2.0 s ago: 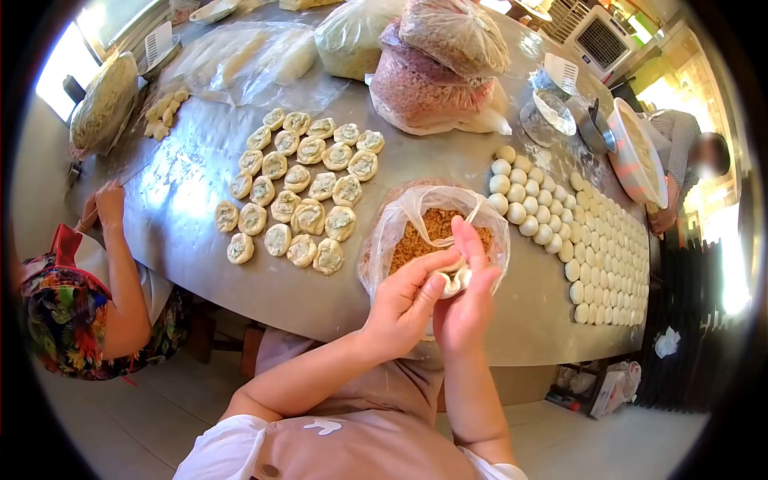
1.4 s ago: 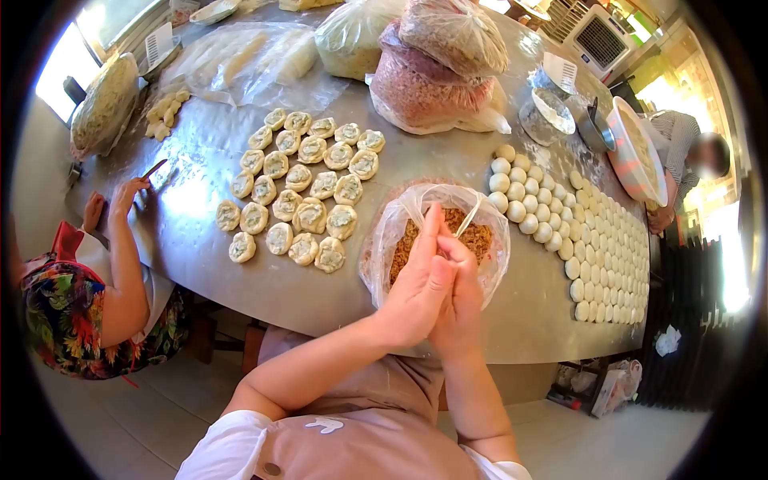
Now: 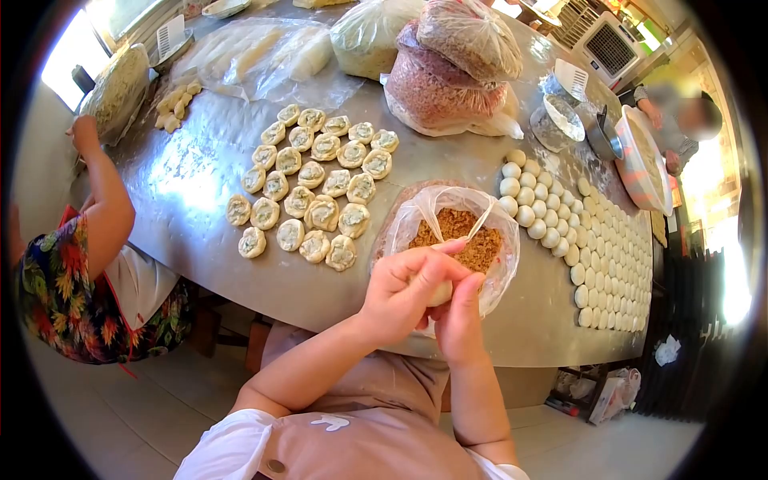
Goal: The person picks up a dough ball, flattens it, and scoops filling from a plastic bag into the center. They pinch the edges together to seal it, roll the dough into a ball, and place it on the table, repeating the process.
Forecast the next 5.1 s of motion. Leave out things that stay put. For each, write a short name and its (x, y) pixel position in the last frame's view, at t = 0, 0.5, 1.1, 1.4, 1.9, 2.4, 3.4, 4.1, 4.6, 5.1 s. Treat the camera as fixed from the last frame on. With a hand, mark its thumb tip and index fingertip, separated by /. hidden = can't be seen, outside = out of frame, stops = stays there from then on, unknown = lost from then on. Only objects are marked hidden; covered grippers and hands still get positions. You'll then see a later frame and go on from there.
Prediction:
filled dough ball: (438, 292) (454, 275) (499, 186) (489, 185) (490, 185) stops
filled dough ball: (252, 242) (252, 242) (252, 242) (252, 242) (252, 242) (252, 243) (434, 294) (448, 273) (443, 271) (450, 277)
left hand: (441, 267)/(460, 278) (438, 263)/(459, 245) (373, 242)/(385, 231) (375, 237)/(386, 230) (354, 245)/(365, 245) (233, 247)/(217, 239) (443, 291)/(454, 279) (443, 246)/(459, 244) (452, 260)/(458, 255) (449, 260)/(466, 256)
right hand: (473, 271)/(425, 266) (459, 271)/(451, 255) (492, 197)/(502, 181) (487, 201)/(493, 187) (494, 190)/(498, 186) (456, 273)/(463, 259) (446, 285)/(449, 271) (457, 274)/(458, 246) (457, 278)/(456, 258) (436, 301)/(460, 247)

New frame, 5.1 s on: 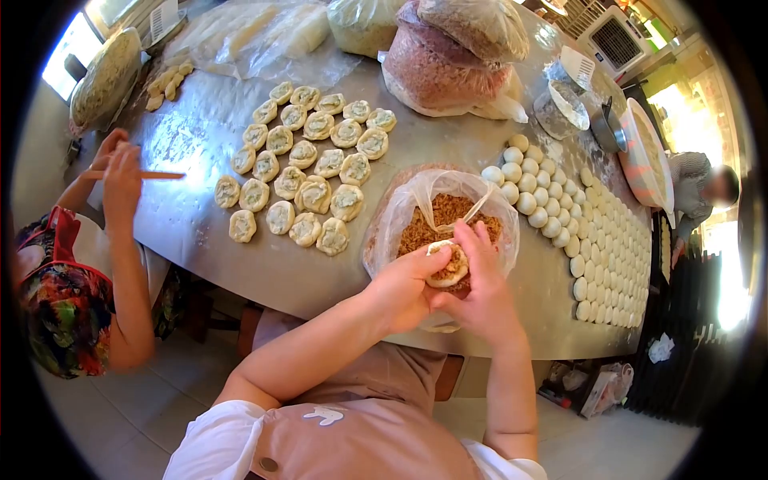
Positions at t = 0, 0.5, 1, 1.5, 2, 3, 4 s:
filled dough ball: (448, 265) (449, 277) (469, 257) (455, 276) (452, 283) (447, 297) (445, 266)
left hand: (448, 248)/(466, 244) (459, 260)/(469, 245) (457, 263)/(471, 237) (444, 282)/(442, 203) (452, 347)/(483, 271) (446, 304)/(446, 289) (398, 196)/(425, 253)
right hand: (433, 292)/(460, 235) (461, 267)/(452, 242) (512, 241)/(482, 217) (478, 245)/(463, 234) (453, 251)/(492, 199) (441, 293)/(450, 283) (482, 288)/(500, 261)

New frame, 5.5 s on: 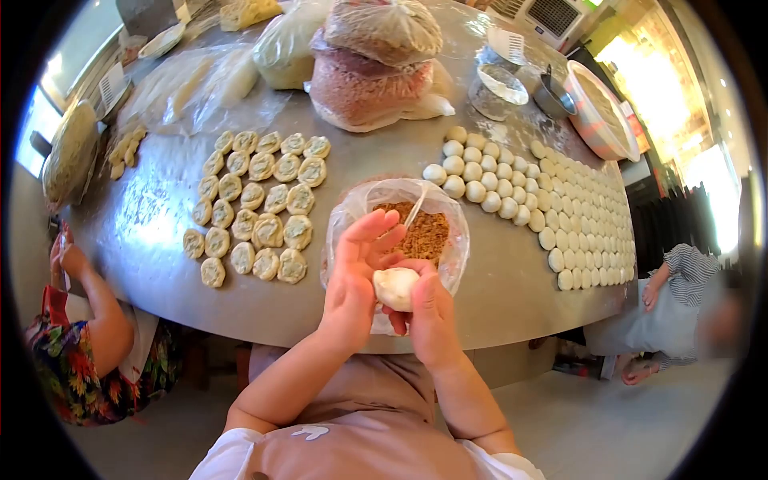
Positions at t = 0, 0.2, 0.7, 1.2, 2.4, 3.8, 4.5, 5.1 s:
filled dough ball: (397, 288) (397, 275) (395, 245) (480, 120) hidden hidden (527, 155) (527, 155)
left hand: (366, 266)/(401, 235) (398, 271)/(412, 267) (384, 248)/(398, 221) (329, 226)/(341, 217) (339, 240)/(351, 246) (362, 234)/(368, 245) (345, 216)/(353, 231) (248, 298)/(262, 294)
right hand: (418, 276)/(388, 277) (413, 286)/(381, 261) (409, 235)/(387, 232) (471, 117)/(483, 122) (470, 105)/(483, 120) (520, 126)/(524, 137) (531, 116)/(528, 110) (507, 182)/(498, 182)

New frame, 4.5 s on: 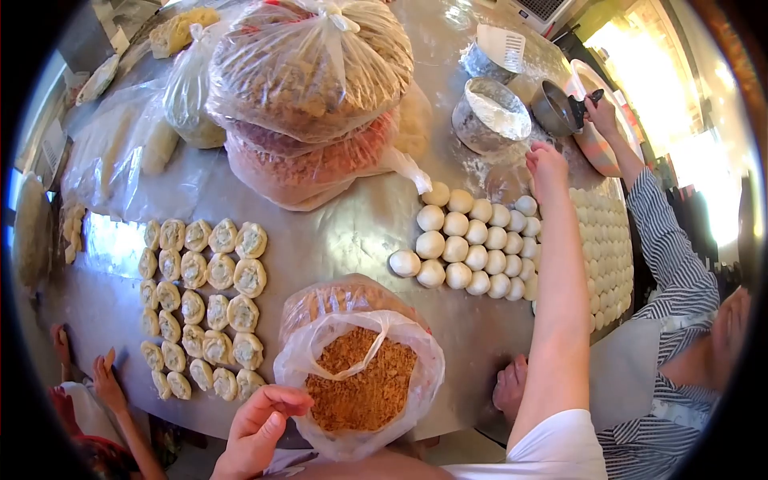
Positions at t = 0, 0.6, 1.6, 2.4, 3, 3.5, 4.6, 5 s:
filled dough ball: (161, 384) (161, 384) (164, 388) (334, 460) (352, 421) (339, 417) (344, 442) (360, 428)
left hand: (282, 414)/(299, 401) (216, 453)/(228, 445) (173, 390)/(158, 385) (333, 451)/(349, 442) (335, 398)/(362, 383) (340, 404)/(354, 388) (337, 429)/(353, 426) (327, 415)/(362, 402)
right hand: (534, 150)/(530, 141) (500, 317)/(488, 313) (363, 423)/(368, 401) (349, 413)/(351, 402) (357, 429)/(350, 409) (355, 427)/(348, 415) (328, 461)/(349, 410) (381, 427)/(361, 405)

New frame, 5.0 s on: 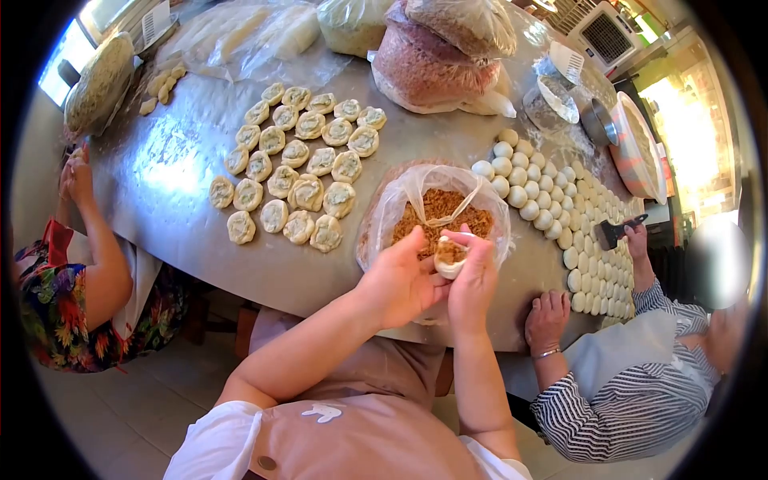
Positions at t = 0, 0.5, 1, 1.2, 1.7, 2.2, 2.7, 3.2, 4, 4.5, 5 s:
filled dough ball: (450, 257) (435, 264) (437, 270) (437, 263) (456, 260) (442, 278) (455, 259) (435, 253) (431, 266) (549, 179) hidden
left hand: (427, 234)/(454, 236) (427, 244)/(453, 240) (441, 250)/(453, 235) (437, 254)/(449, 237) (449, 264)/(455, 228) (421, 278)/(437, 205) (469, 258)/(471, 234) (379, 209)/(425, 183) (413, 229)/(449, 224) (388, 195)/(416, 185) (359, 170)/(365, 178)
right hand: (478, 243)/(452, 239) (458, 255)/(441, 245) (460, 250)/(447, 234) (492, 281)/(463, 229) (493, 241)/(473, 215) (465, 249)/(439, 248) (530, 264)/(501, 189) (450, 264)/(433, 242) (457, 264)/(421, 251) (561, 170)/(552, 177) (552, 149)/(558, 154)

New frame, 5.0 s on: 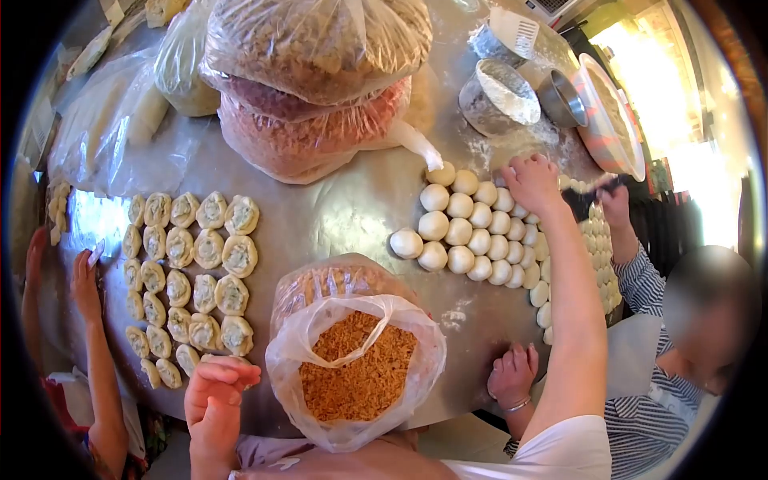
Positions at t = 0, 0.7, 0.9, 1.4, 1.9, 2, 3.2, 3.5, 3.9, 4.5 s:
filled dough ball: (150, 373) (150, 373) (150, 373) (153, 376) (158, 387) (160, 392) (323, 400) (322, 399) (323, 395) (332, 434)
left hand: (214, 398)/(231, 376) (166, 400)/(159, 380) (154, 386)/(135, 375) (164, 376)/(146, 371) (167, 383)/(145, 376) (164, 386)/(144, 377) (327, 384)/(344, 370) (329, 383)/(343, 369) (327, 397)/(327, 375) (354, 419)/(364, 400)
right hand: (506, 168)/(515, 168) (571, 193)/(558, 183) (532, 283)/(520, 269) (316, 400)/(316, 359) (336, 418)/(327, 391) (342, 415)/(335, 390) (343, 416)/(333, 402) (347, 417)/(341, 403) (367, 402)/(367, 386) (317, 460)/(328, 421)

